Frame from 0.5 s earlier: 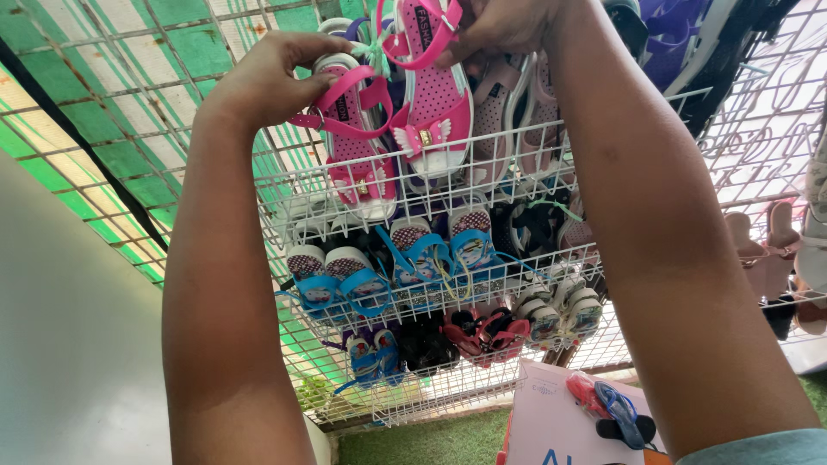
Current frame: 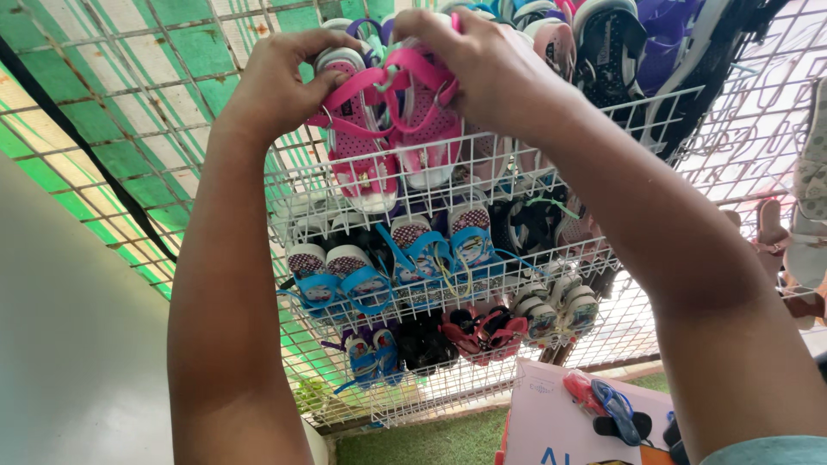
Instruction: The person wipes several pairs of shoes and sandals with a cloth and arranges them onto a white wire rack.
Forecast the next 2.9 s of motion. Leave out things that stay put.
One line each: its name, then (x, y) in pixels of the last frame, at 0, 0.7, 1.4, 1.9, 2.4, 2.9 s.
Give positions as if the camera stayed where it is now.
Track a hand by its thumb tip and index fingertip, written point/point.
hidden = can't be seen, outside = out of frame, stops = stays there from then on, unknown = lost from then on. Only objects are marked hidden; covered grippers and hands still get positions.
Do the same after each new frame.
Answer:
left hand: (341, 77)/(357, 45) (342, 78)/(346, 44) (345, 76)/(338, 38) (373, 118)/(332, 26) (351, 146)/(301, 30) (389, 154)/(327, 26)
right hand: (430, 102)/(400, 33) (434, 96)/(399, 28) (463, 98)/(420, 10) (443, 104)/(416, 37) (490, 69)/outside (483, 78)/(480, 20)

